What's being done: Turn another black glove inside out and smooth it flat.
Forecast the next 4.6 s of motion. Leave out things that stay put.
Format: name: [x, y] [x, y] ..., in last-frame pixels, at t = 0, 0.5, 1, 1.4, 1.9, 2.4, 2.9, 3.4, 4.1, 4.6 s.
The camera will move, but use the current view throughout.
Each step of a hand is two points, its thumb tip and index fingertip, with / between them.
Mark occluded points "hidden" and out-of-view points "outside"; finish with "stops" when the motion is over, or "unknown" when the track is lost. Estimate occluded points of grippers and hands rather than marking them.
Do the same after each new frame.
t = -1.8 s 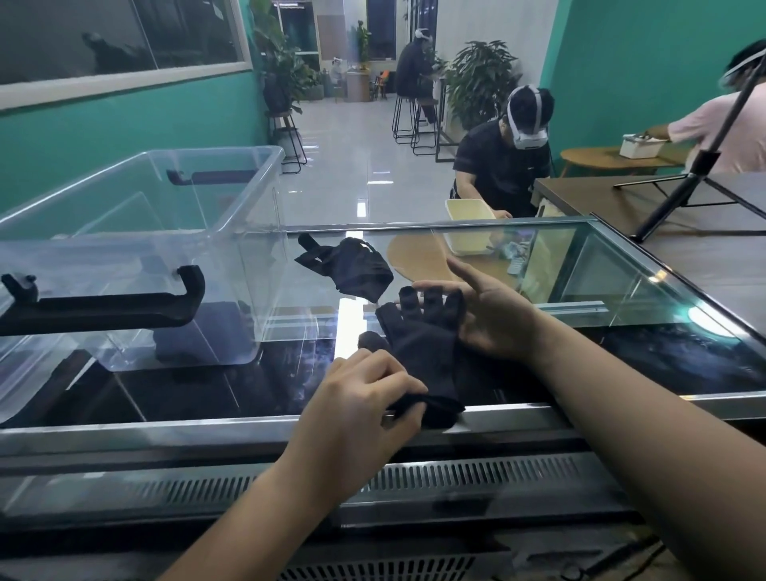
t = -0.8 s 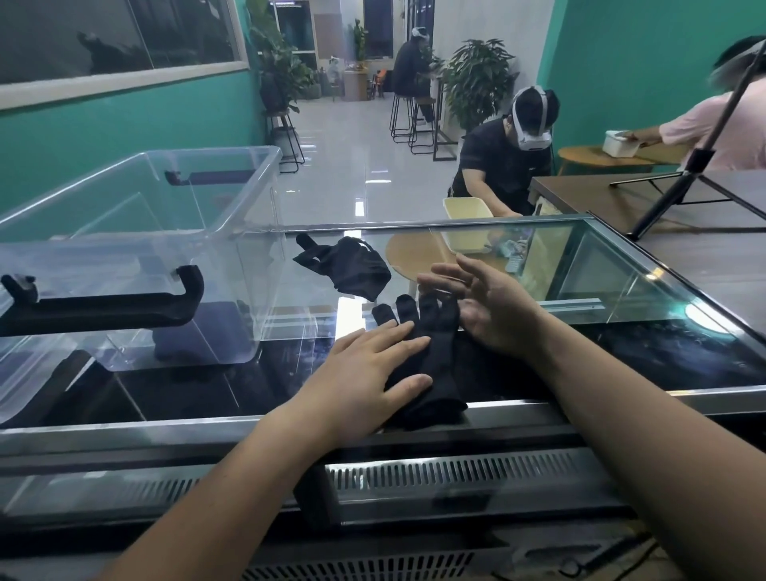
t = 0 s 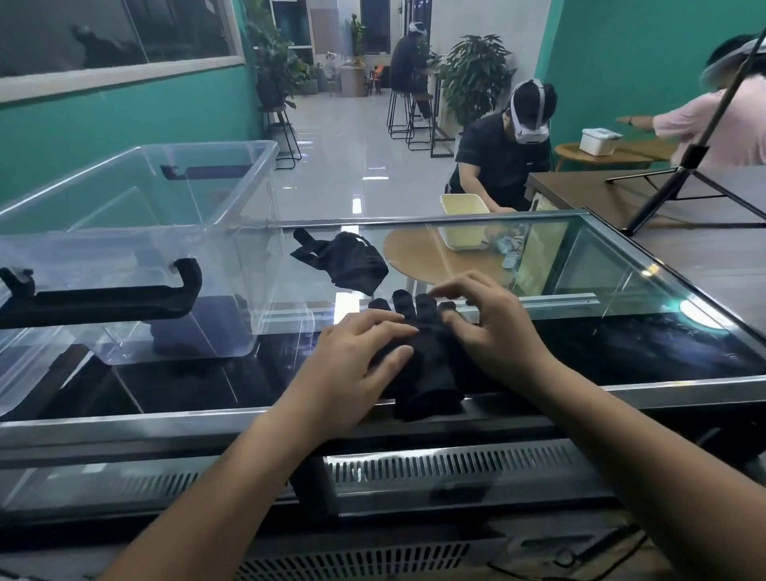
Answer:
black glove: [425, 357] [412, 347] [411, 349] [415, 343] [416, 342] [408, 342] [411, 338] stops
left hand: [406, 347]/[417, 329] [421, 414]/[418, 393] [412, 375]/[408, 353] [404, 350]/[397, 346] [420, 378]/[417, 351] [390, 348]/[391, 344] [395, 326]/[385, 328] [409, 358]/[402, 332] [390, 328]/[390, 320] [398, 340]/[403, 328]
right hand: [446, 311]/[435, 298] [425, 388]/[424, 379] [424, 367]/[420, 354] [428, 343]/[435, 342] [438, 343]/[435, 342] [423, 356]/[420, 339] [427, 332]/[437, 333] [423, 353]/[429, 340] [427, 333]/[429, 314] [435, 329]/[432, 328]

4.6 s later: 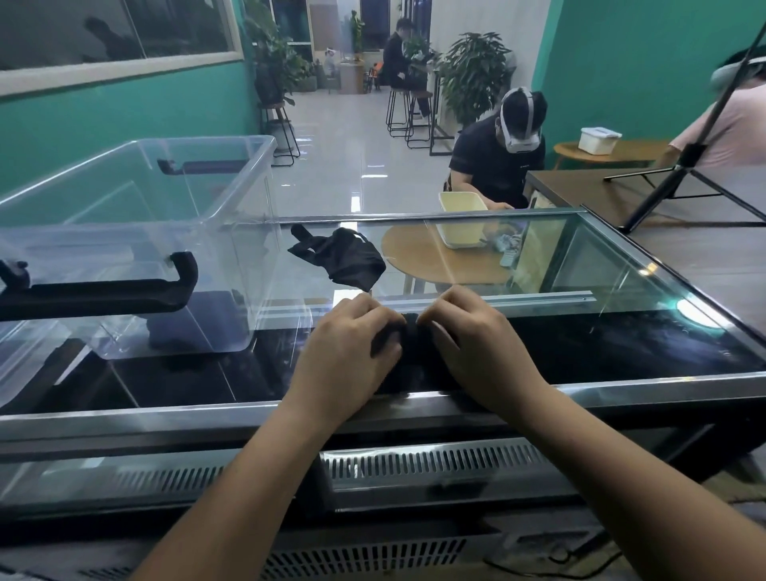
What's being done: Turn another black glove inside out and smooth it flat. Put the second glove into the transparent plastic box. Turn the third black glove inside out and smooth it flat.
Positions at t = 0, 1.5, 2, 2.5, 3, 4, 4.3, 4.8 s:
black glove: [410, 335] [193, 141] [169, 201] hidden hidden hidden hidden hidden
black glove: [345, 256] [345, 256] [345, 256] [345, 256] [345, 256] [340, 262] [331, 289] [343, 305]
left hand: [394, 336]/[399, 323] [174, 133]/[178, 106] [138, 196]/[150, 170] [190, 140]/[194, 132] [337, 230]/[347, 217] [331, 285]/[331, 286] [335, 305]/[332, 316] [344, 326]/[350, 320]
right hand: [431, 325]/[429, 324] [213, 135]/[209, 115] [181, 180]/[170, 166] [238, 149]/[236, 147] [355, 246]/[352, 245] [371, 289]/[377, 289] [389, 282]/[400, 285] [375, 297]/[369, 301]

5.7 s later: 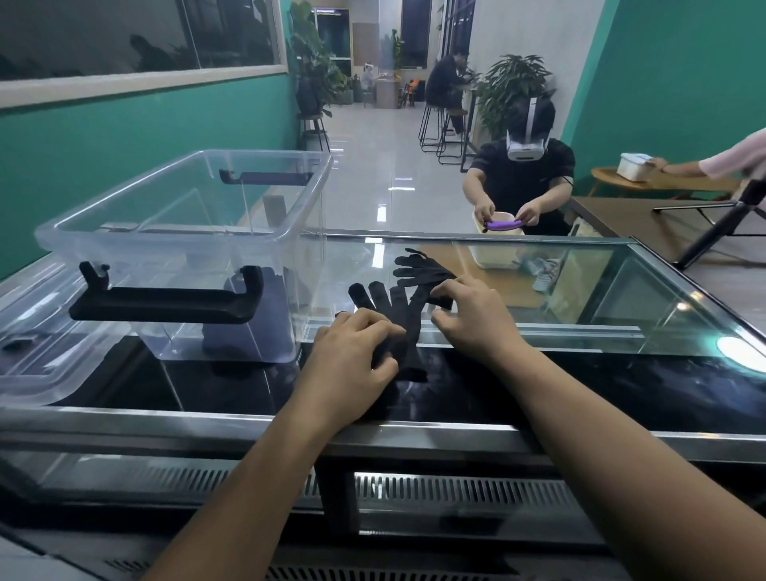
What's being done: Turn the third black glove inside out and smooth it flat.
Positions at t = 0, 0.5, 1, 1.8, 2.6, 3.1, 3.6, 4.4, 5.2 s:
black glove: [396, 329] [407, 347] [403, 377] [413, 382] [400, 360] [401, 361] [405, 361] [403, 348] [402, 339]
black glove: [426, 273] [438, 274] [403, 320] [399, 337] [397, 348] [398, 349] [403, 349] [402, 333] [400, 328]
left hand: [390, 352]/[404, 333] [397, 349]/[407, 348] [389, 326]/[385, 299] [376, 337]/[387, 327] [394, 396]/[399, 379] [402, 403]/[405, 388] [416, 401]/[405, 392] [401, 364]/[398, 357] [389, 349]/[392, 345]
right hand: [437, 315]/[433, 302] [454, 289]/[452, 292] [420, 296]/[417, 296] [441, 308]/[427, 305] [443, 300]/[434, 301] [436, 306]/[438, 295] [444, 307]/[444, 291] [410, 370]/[408, 354] [418, 351]/[417, 338]

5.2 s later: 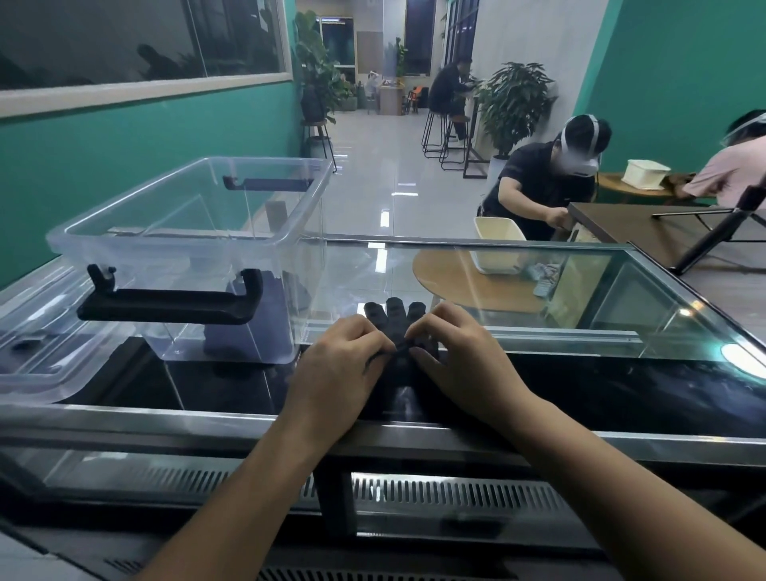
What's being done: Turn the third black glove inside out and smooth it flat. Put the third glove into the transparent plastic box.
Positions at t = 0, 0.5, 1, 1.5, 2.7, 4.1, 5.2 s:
black glove: [399, 341] [398, 346] [396, 349] [397, 345] [397, 352] [414, 292] [214, 191]
black glove: [396, 331] [396, 334] [396, 342] [397, 339] [397, 348] [415, 293] [222, 194]
left hand: [385, 351]/[388, 347] [398, 377]/[394, 356] [380, 348]/[381, 343] [378, 350]/[384, 342] [374, 342]/[374, 338] [383, 301]/[398, 273] [191, 194]/[208, 169]
right hand: [414, 353]/[413, 341] [414, 380]/[411, 361] [413, 350]/[412, 343] [414, 348]/[417, 344] [416, 342]/[417, 330] [436, 305]/[424, 275] [238, 189]/[233, 166]

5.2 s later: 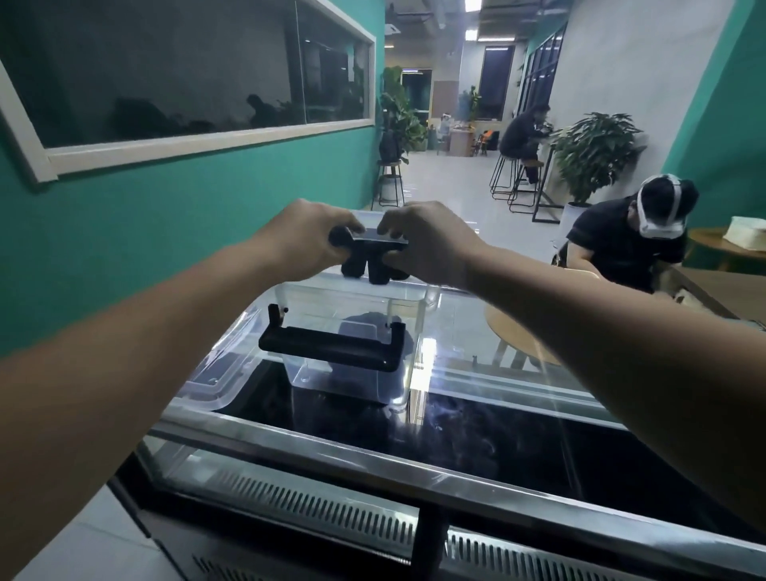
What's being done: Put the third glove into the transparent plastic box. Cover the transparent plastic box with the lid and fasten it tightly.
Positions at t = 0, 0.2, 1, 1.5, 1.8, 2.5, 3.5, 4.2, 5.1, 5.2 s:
transparent plastic lid: [225, 363] [225, 363] [225, 363] [196, 339] [187, 339] [146, 300] [233, 219] [358, 230] [362, 245] [355, 247]
left hand: [346, 251]/[360, 230] [340, 254]/[352, 234] [158, 330]/[159, 327] [113, 376]/[108, 376] [89, 375]/[55, 354] [79, 277]/[78, 263] [145, 246]/[157, 257] [278, 244]/[280, 239] [281, 259]/[281, 246] [273, 254]/[273, 244]
right hand: [386, 250]/[382, 229] [394, 255]/[388, 233] [202, 279]/[195, 275] [195, 376]/[215, 359] [196, 373]/[213, 358] [115, 238]/[141, 289] [281, 183]/[284, 184] [419, 231]/[435, 257] [439, 249]/[446, 277] [426, 256]/[434, 282]

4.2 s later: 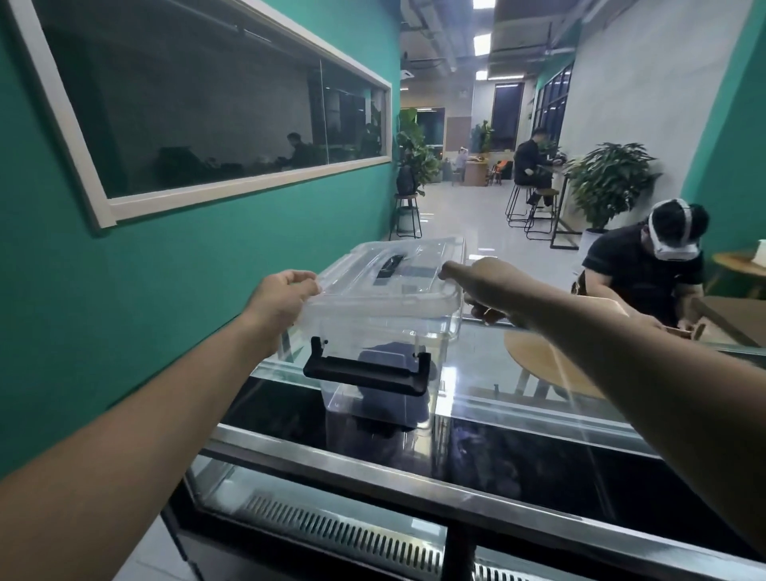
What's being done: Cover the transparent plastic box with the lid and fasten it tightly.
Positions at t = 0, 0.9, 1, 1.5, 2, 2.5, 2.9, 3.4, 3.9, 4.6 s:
transparent plastic lid: [387, 272] [390, 284] [384, 286] [359, 294] [337, 291] [337, 291] [342, 290] stops
transparent plastic box: [381, 347] [381, 348] [374, 351] [356, 353] [346, 348] [339, 353] [341, 352] [342, 350] stops
left hand: [318, 286]/[319, 281] [320, 297]/[319, 287] [312, 293]/[312, 285] [244, 291]/[234, 307] [229, 320]/[247, 333] [237, 305]/[240, 312] [248, 308]/[251, 311] [247, 313]/[253, 306] [245, 308]/[251, 301] [253, 304]/[261, 293]
right hand: [441, 273]/[455, 294] [458, 287]/[465, 312] [447, 294]/[455, 317] [356, 324]/[349, 352] [288, 315]/[269, 349] [455, 300]/[428, 366] [437, 279]/[432, 311] [421, 287]/[428, 288] [425, 286]/[426, 286] [434, 285]/[431, 285]

